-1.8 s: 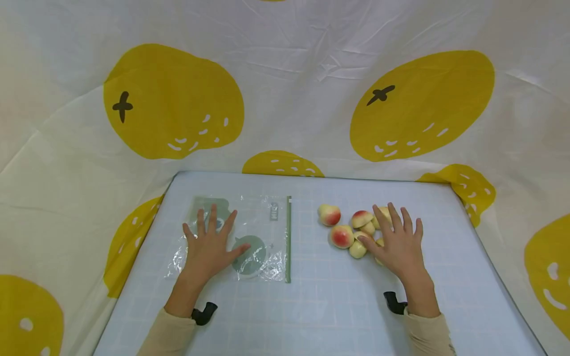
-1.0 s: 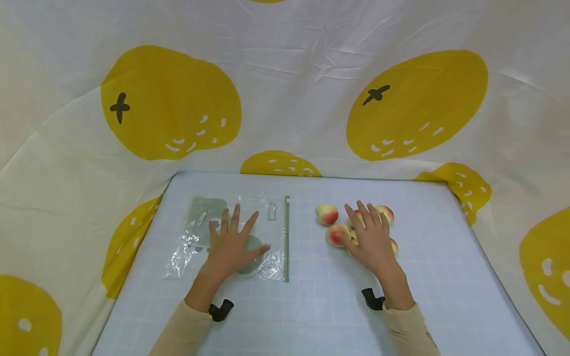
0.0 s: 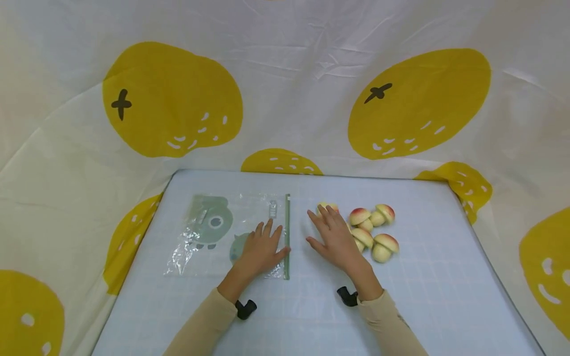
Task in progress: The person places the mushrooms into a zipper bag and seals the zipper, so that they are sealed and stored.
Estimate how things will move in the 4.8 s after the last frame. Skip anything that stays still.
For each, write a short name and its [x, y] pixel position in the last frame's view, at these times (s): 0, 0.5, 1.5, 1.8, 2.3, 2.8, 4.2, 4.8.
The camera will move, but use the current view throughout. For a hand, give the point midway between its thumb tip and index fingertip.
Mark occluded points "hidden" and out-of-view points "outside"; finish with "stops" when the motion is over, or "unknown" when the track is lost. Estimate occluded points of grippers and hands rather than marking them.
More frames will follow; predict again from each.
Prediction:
left hand: [284, 239] [285, 246] [279, 242] [278, 241] [279, 243] [271, 244] [251, 241] [260, 243]
right hand: [308, 227] [301, 234] [291, 248] stops

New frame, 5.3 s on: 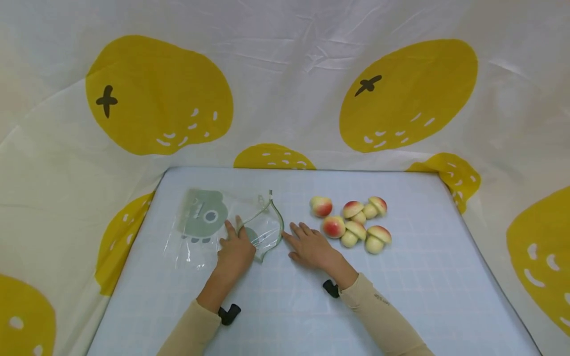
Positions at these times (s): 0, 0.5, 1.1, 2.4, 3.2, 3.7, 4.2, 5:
left hand: [242, 234] [250, 236] [253, 238] stops

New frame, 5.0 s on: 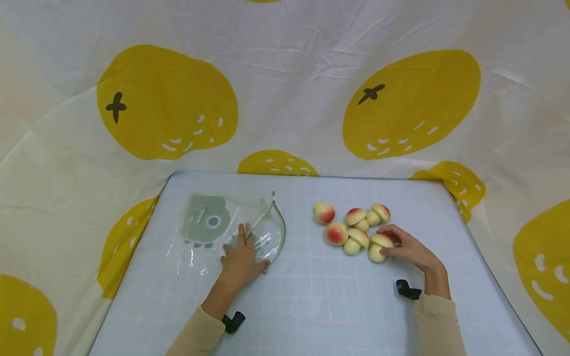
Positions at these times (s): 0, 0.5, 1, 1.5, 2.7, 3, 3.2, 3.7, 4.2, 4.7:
red-capped toy mushroom: [380, 247] [383, 242] [377, 226] [353, 218] [292, 220] [278, 228] [272, 231] [272, 228] [262, 229] [264, 228]
right hand: [381, 244] [385, 240] [381, 224] [355, 215] [292, 216] [276, 225] [269, 229] [269, 226] [276, 227] [272, 232]

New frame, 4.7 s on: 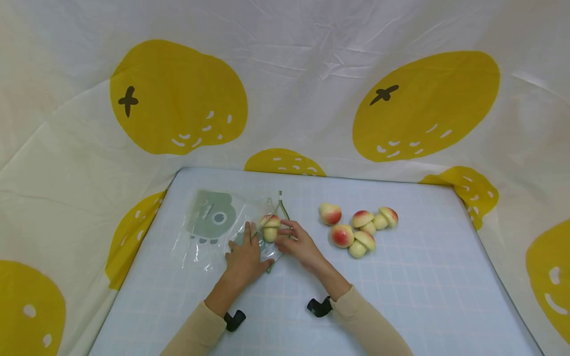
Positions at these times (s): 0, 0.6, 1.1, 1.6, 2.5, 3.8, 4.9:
red-capped toy mushroom: [270, 227] [259, 217] [250, 205] [242, 203] stops
right hand: [277, 231] [269, 222] [260, 209] [254, 201] [257, 207] [309, 226] [353, 224]

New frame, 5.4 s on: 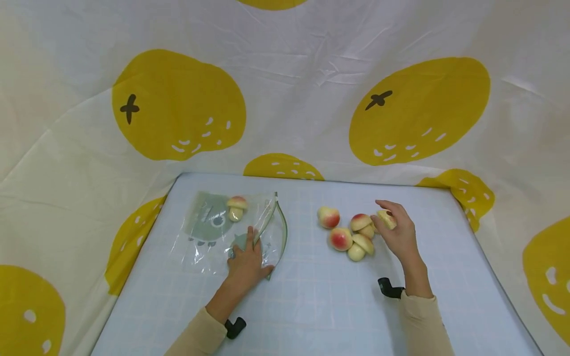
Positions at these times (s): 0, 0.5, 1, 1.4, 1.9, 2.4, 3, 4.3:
red-capped toy mushroom: [385, 220] [385, 220] [385, 220] [383, 221] [383, 220] [382, 220] [385, 213] [330, 214]
right hand: [376, 212] [390, 209] [389, 214] [388, 215] [387, 215] [387, 216] [391, 209] [331, 211]

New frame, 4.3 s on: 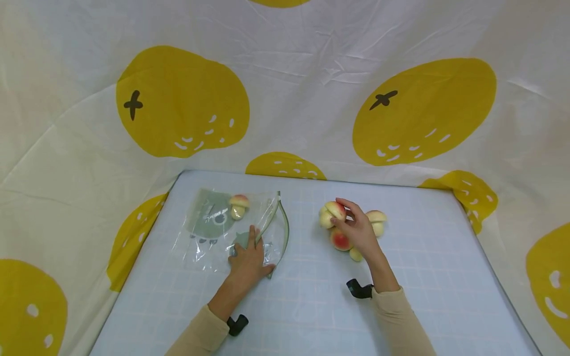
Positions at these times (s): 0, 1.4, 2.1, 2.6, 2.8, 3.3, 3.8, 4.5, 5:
red-capped toy mushroom: [333, 214] [281, 232] [277, 227] [276, 228] [276, 227] [265, 218] [259, 211] [255, 208] [254, 209]
right hand: [334, 211] [277, 229] [274, 222] [281, 225] [279, 232] [271, 228] [268, 219] [264, 214] [277, 221]

